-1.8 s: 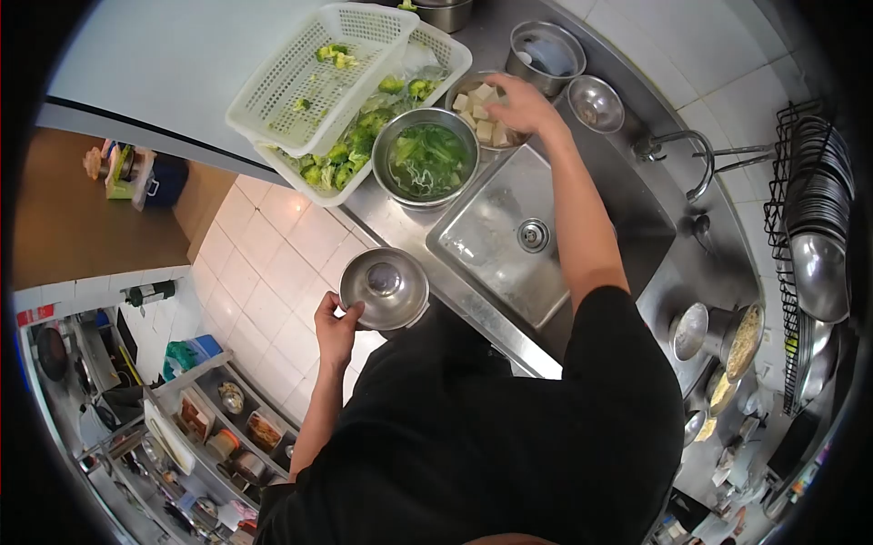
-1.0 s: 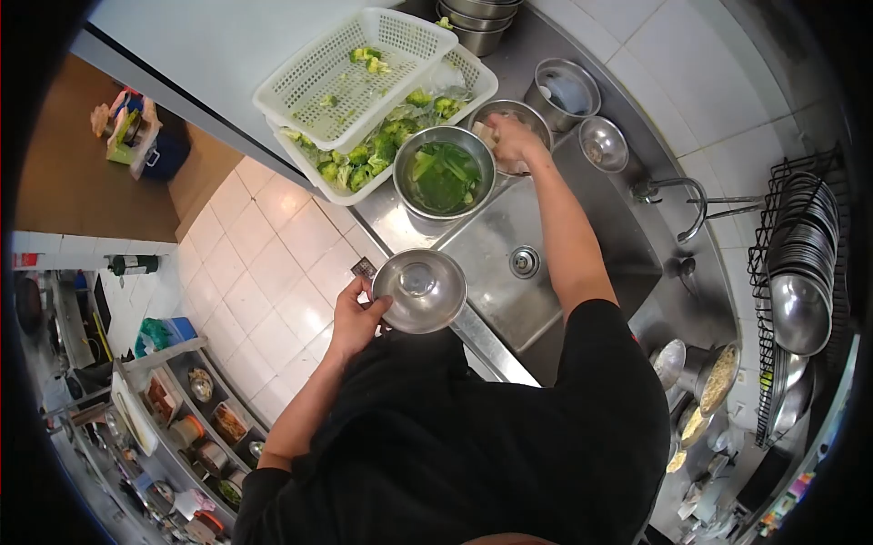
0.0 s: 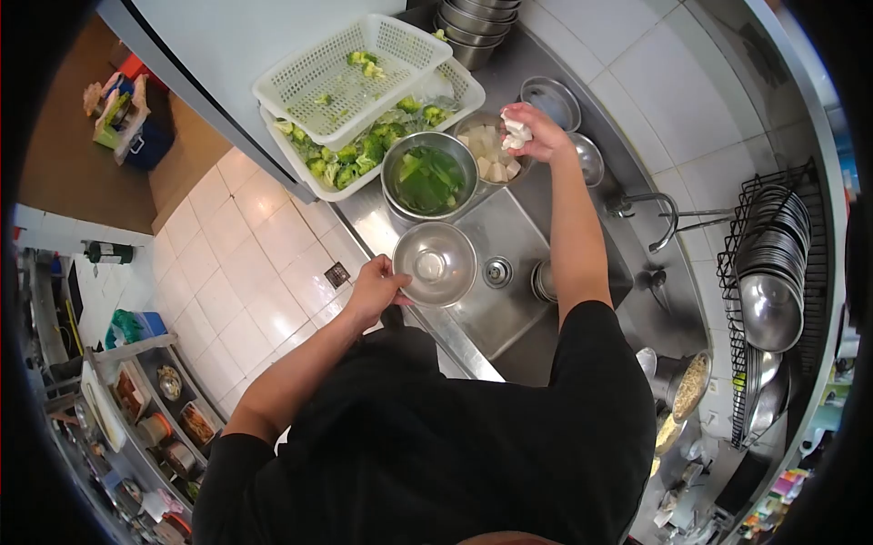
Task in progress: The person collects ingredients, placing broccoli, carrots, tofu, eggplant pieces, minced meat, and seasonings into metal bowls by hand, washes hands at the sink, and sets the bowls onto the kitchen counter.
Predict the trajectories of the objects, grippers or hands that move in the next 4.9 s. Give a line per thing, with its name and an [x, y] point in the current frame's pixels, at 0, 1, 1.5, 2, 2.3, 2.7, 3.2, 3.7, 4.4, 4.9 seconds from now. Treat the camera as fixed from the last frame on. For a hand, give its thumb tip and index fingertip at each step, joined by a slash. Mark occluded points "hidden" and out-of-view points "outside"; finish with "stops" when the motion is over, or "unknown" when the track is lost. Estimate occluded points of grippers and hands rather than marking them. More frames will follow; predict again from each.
steel bowl for tofu: [434, 264] [268, 338] [119, 419] [79, 443] [81, 441] [84, 436] [104, 492] hidden hidden hidden
handful of white tofu cubes: [516, 132] [288, 325] [129, 408] [81, 439] hidden hidden hidden hidden hidden hidden
pink cloth: hidden [172, 499] [172, 499] [172, 499] [172, 499] [172, 499] [172, 499] [219, 543] outside outside
left hand: [408, 276]/[399, 273] [267, 335]/[266, 330] [183, 486]/[185, 482] [274, 495]/[278, 495] [249, 490]/[254, 488] [206, 500]/[212, 501] outside outside outside outside
right hand: [506, 117]/[504, 115] [299, 304]/[307, 305] [120, 393]/[121, 392] [76, 430]/[76, 428] [77, 433]/[76, 431] [82, 438]/[81, 437] [122, 495]/[125, 495] outside outside [233, 538]/[232, 536]

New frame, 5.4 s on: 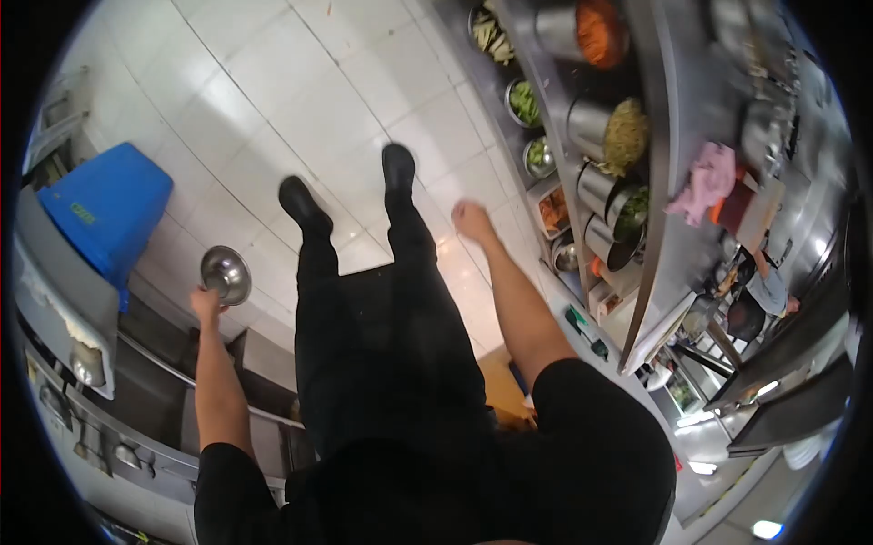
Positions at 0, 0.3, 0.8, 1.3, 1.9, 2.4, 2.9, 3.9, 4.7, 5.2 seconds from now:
steel bowl for eggplant: [225, 275] [273, 213] [426, 72] [476, 46] [460, 55] [447, 57] [420, 112] hidden hidden hidden
first handful of eggplant strips: [491, 33] [491, 33] [489, 41] [500, 42] [446, 51] [429, 49] [421, 107] hidden hidden hidden
left hand: [216, 286]/[212, 286] [261, 220]/[257, 223] [406, 76]/[396, 81] [454, 36]/[445, 36] [435, 54]/[428, 54] [426, 65]/[417, 63] [383, 113]/[372, 109] unknown
right hand: [454, 209]/[457, 208] [493, 62]/[506, 54] [476, 25]/[503, 13] [511, 23]/[516, 18] [501, 12]/[527, 4] [508, 25]/[513, 23] [445, 123]/[436, 101] unknown

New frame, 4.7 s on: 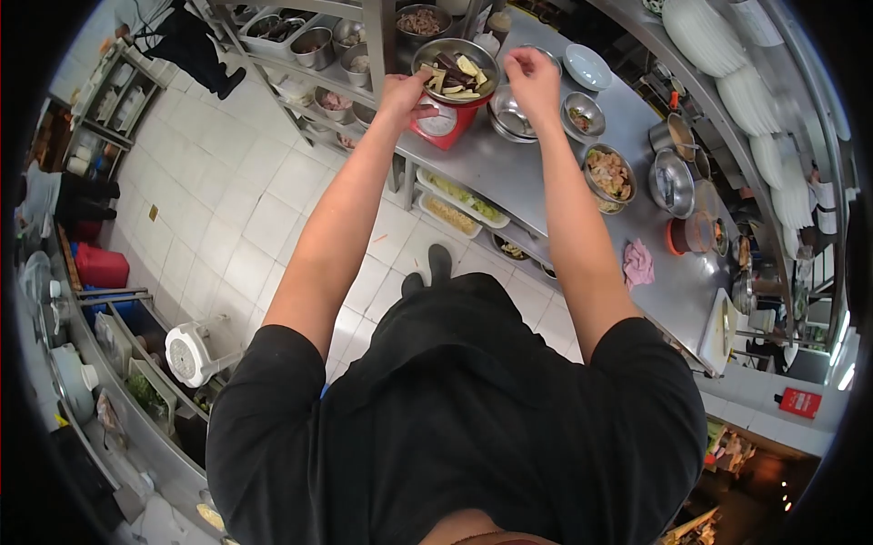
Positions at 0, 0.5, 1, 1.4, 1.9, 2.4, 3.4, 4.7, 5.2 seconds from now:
steel bowl for eggplant: [454, 72] [444, 134] [445, 303] [475, 277] [478, 281] [450, 149] [451, 73] [360, 156] [366, 162]
first handful of eggplant strips: [456, 76] [448, 233] [444, 303] [473, 278] [474, 287] [445, 162] [450, 79] [359, 162] [362, 165]
second handful of eggplant strips: hidden hidden [512, 225] [514, 230] [476, 274] [470, 133] [487, 42] hidden hidden
translucent squeeze bottle: hidden hidden hidden hidden hidden [503, 60] hidden [539, 34] [379, 132]
left hand: [434, 67]/[415, 79] [413, 125]/[411, 123] [440, 318]/[438, 318] [469, 288]/[465, 290] [465, 292]/[459, 295] [426, 173]/[414, 150] [426, 76]/[413, 79] [337, 180]/[338, 159] [344, 164]/[353, 147]
right hand: [505, 58]/[509, 55] [493, 280]/[492, 279] [509, 222]/[509, 224] [508, 232]/[512, 227] [482, 285]/[474, 276] [478, 138]/[480, 123] [510, 34]/[510, 26] [525, 40]/[544, 28] [422, 158]/[420, 140]

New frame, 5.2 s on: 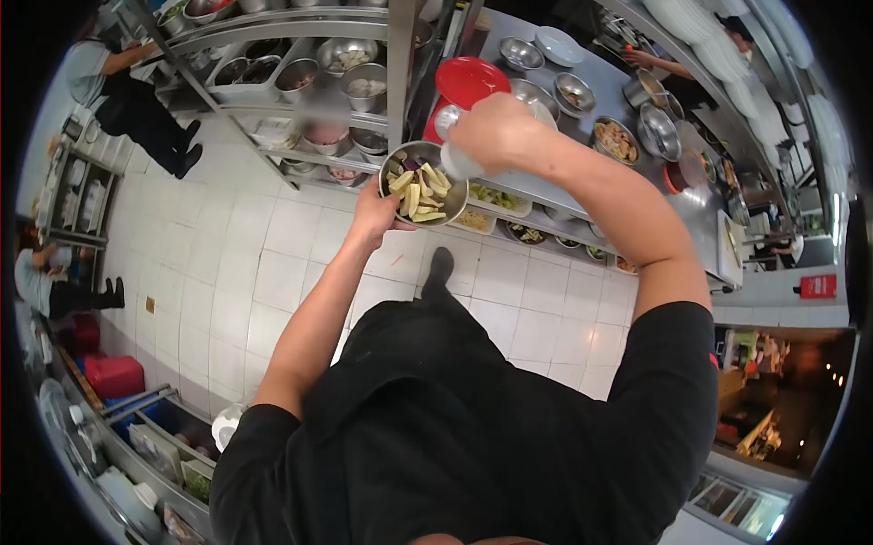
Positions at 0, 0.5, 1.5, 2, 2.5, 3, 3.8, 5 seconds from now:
steel bowl for eggplant: [423, 185] [440, 168] [252, 203] [229, 187] [238, 167] [254, 177] [273, 166] [334, 206]
first handful of eggplant strips: [419, 189] [438, 172] [250, 205] [228, 187] [237, 168] [253, 178] [275, 168] [333, 211]
translucent squeeze bottle: [471, 153] [531, 132] hidden hidden hidden hidden hidden hidden
handful of white starch: hidden hidden hidden [303, 127] [266, 148] [289, 135] [269, 158] [334, 189]
left hand: [402, 193]/[401, 173] [413, 182]/[415, 158] [245, 224]/[240, 212] [221, 203]/[221, 193] [231, 177]/[233, 169] [247, 193]/[247, 184] [258, 170]/[265, 159] [324, 195]/[338, 184]
right hand: [509, 171]/[497, 153] [556, 150]/[547, 125] [328, 146]/[331, 148] [283, 118]/[289, 114] [260, 138]/[260, 133] [287, 135]/[283, 127] [267, 147]/[265, 142] [342, 186]/[340, 174]

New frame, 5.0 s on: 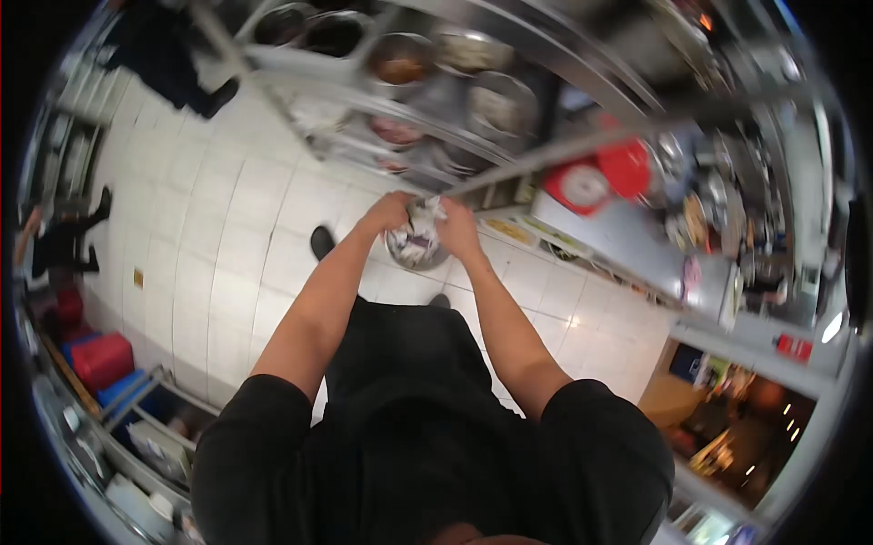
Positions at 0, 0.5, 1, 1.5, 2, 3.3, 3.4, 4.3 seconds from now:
steel bowl for eggplant: [417, 234] [616, 371] [673, 387] [744, 285] [738, 248] stops
first handful of eggplant strips: [415, 240] [614, 372] [672, 388] [744, 285] [738, 248] stops
handful of white starch: [424, 218] [632, 371] [672, 386] [744, 285] [738, 248] stops
small empty steel bowl: hidden [639, 99] [639, 99] [639, 99] [639, 99] [645, 102] [653, 107] [682, 378]
left hand: [404, 217]/[420, 204] [624, 357]/[629, 358] [677, 375]/[679, 379] [745, 286]/[745, 279] [737, 278]/[732, 268] [648, 115]/[644, 109] [660, 113]/[657, 106] [678, 378]/[676, 376]
right hand: [439, 218]/[435, 202] [631, 386]/[633, 379] [681, 395]/[682, 393] [710, 378]/[709, 375] [748, 305]/[747, 301] [715, 321]/[710, 317] [718, 321]/[713, 317] [676, 438]/[672, 434]

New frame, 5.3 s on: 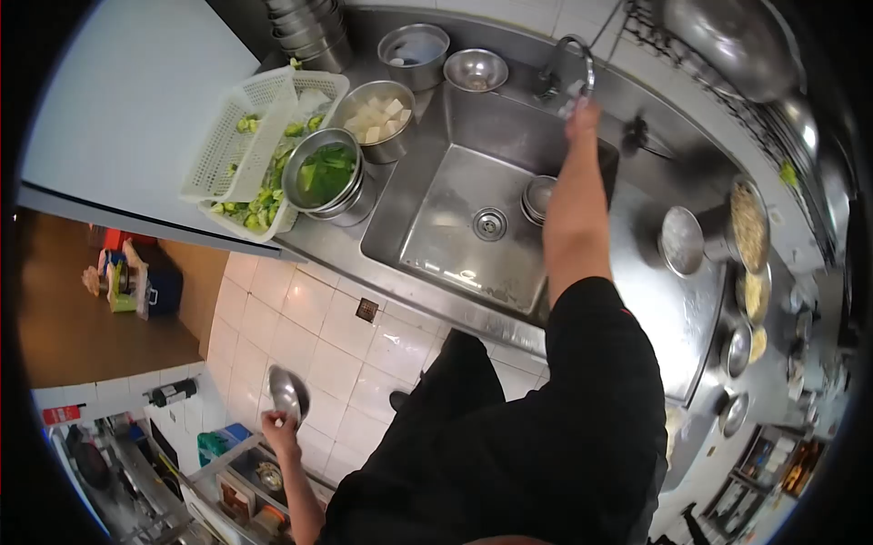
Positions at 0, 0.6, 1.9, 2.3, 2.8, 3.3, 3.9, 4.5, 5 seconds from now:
small empty steel bowl: [288, 394] [318, 415] [185, 342] [198, 440] [153, 360] [131, 299] [149, 277] [179, 240] [177, 221]
glass refrigerator door: [218, 92] [218, 92] [218, 92] [218, 92] [224, 73] [141, 245] [234, 420] [194, 320] [194, 320]
left hand: [293, 418]/[279, 415] [313, 432]/[302, 433] [190, 359]/[187, 361] [204, 445]/[209, 447] [169, 389]/[172, 391] [134, 307]/[137, 304] [145, 283]/[149, 277] [178, 231]/[182, 222] [176, 219]/[182, 210]
right hand: [574, 94]/[570, 89] [550, 164]/[549, 160] [183, 306]/[182, 302] [136, 227]/[137, 223] [139, 197]/[142, 188] [148, 315]/[159, 310] [193, 377]/[204, 392] [206, 206]/[210, 198] [197, 206]/[204, 194]

